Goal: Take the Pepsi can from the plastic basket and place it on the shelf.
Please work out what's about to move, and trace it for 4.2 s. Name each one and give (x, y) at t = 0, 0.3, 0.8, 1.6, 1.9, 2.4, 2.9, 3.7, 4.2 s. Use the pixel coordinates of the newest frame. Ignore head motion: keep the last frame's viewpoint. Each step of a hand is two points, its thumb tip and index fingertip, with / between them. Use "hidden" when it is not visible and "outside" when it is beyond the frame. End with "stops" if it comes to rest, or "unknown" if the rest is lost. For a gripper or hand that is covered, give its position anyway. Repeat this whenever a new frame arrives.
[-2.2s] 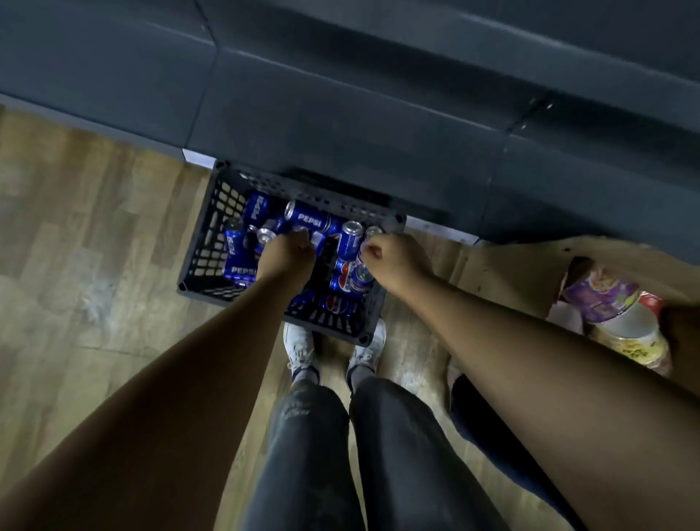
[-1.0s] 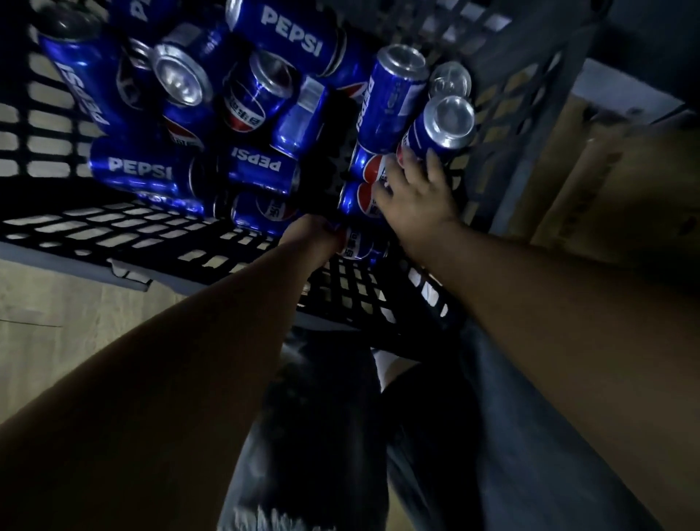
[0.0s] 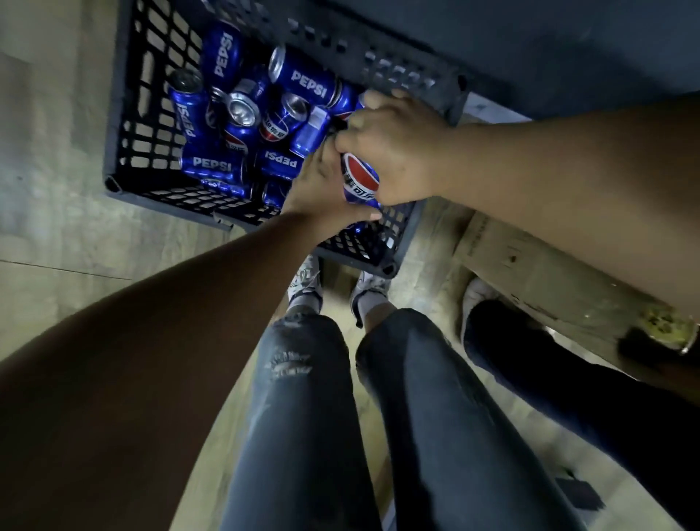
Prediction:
blue Pepsi can: (361, 177) (392, 150) hidden hidden hidden hidden hidden hidden hidden
left hand: (376, 213)/(338, 137) (402, 188)/(361, 108) outside unknown
right hand: (375, 190)/(347, 146) (408, 182)/(358, 102) unknown

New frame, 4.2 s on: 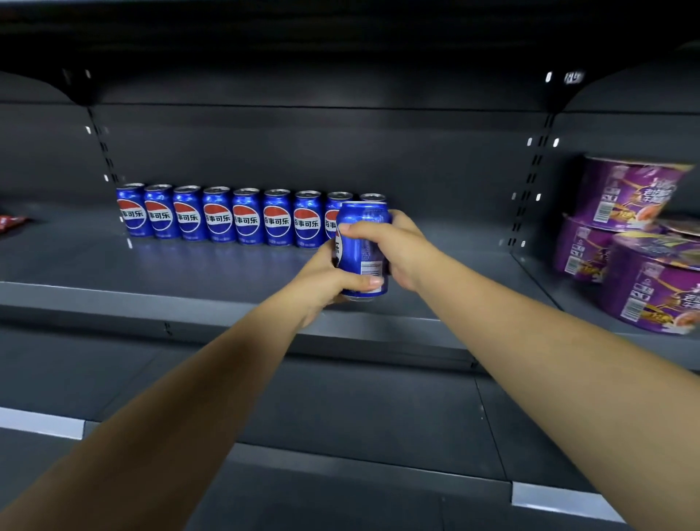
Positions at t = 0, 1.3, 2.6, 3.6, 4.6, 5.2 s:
blue Pepsi can: (362, 249) (394, 269) (401, 242) (415, 248) (405, 228) (404, 222)
left hand: (381, 285)/(374, 248) (403, 304)/(406, 271) (418, 285)/(413, 259) (379, 270)/(374, 256) (371, 245)/(374, 245) (370, 248)/(375, 249)
right hand: (336, 231)/(358, 221) (374, 246)/(375, 239) (376, 231)/(389, 213) (407, 276)/(414, 255) (396, 250)/(418, 234) (393, 243)/(411, 243)

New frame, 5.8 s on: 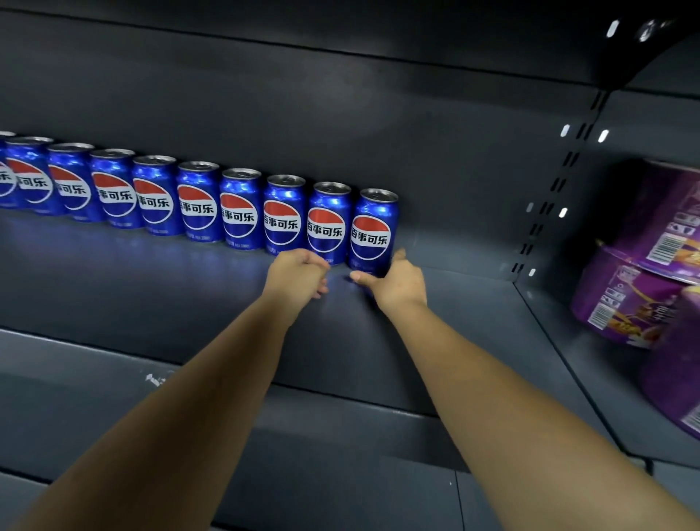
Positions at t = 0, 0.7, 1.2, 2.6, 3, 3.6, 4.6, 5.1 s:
left hand: (313, 272)/(326, 271) (273, 334)/(287, 330) (170, 486)/(199, 460) outside unknown
right hand: (349, 271)/(394, 255) (299, 325)/(333, 320) (212, 467)/(254, 438) outside unknown

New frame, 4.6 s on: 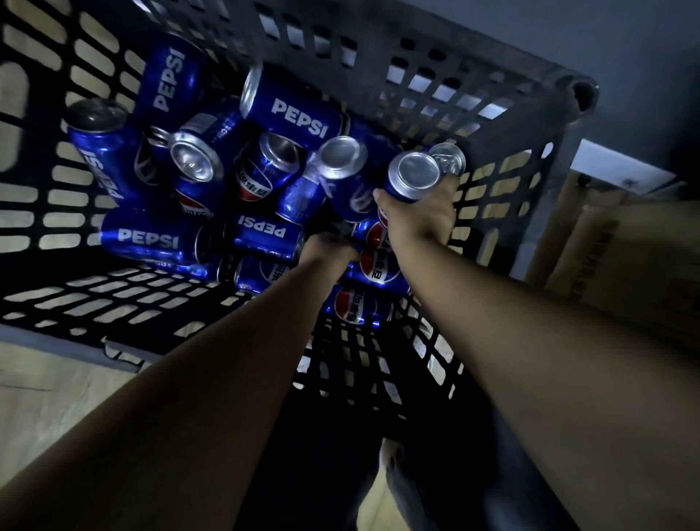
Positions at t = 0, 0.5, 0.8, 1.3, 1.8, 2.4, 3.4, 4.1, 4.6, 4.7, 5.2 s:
blue Pepsi can: (409, 184) (406, 145) hidden hidden hidden hidden hidden hidden hidden hidden hidden
left hand: (358, 257)/(358, 253) (330, 201)/(349, 233) unknown
right hand: (379, 186)/(436, 176) (350, 155)/(445, 134) (254, 5)/outside unknown

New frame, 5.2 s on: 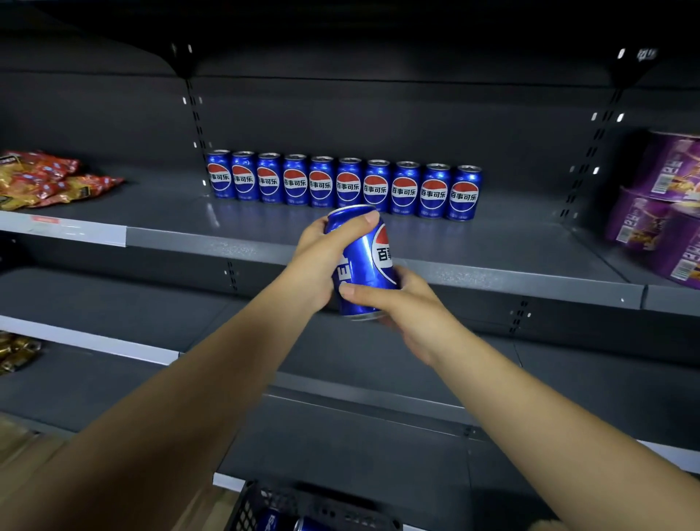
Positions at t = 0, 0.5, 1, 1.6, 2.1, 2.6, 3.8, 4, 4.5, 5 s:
blue Pepsi can: (362, 262) (359, 259) (378, 245) (471, 226) (507, 211) (502, 211) (488, 200) stops
left hand: (376, 215)/(360, 218) (374, 215)/(357, 215) (391, 175)/(386, 192) (416, 219)/(424, 224) (461, 209)/(472, 210) (482, 214)/(489, 215) (465, 213)/(470, 212) (467, 214)/(472, 213) (476, 222)/(479, 215) (429, 268)/(422, 253)
right hand: (339, 291)/(347, 268) (330, 300)/(351, 266) (357, 279)/(377, 248) (450, 250)/(478, 226) (493, 226)/(517, 209) (491, 229)/(511, 214) (483, 217)/(503, 220) (484, 218)/(508, 219) (503, 229)/(515, 217) (450, 276)/(461, 257)

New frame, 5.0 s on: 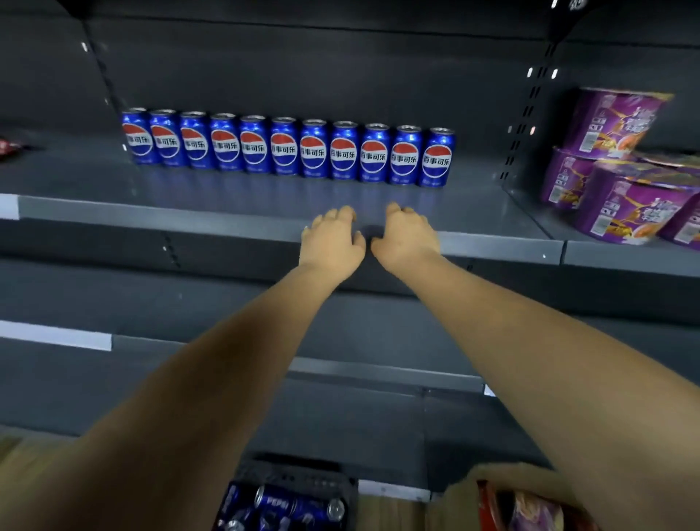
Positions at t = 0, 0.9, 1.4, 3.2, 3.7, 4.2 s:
left hand: (355, 229)/(350, 214) (289, 399)/(281, 381) (255, 492)/(248, 477) outside outside outside
right hand: (375, 237)/(388, 216) (311, 407)/(317, 382) (311, 476)/(313, 443) outside unknown

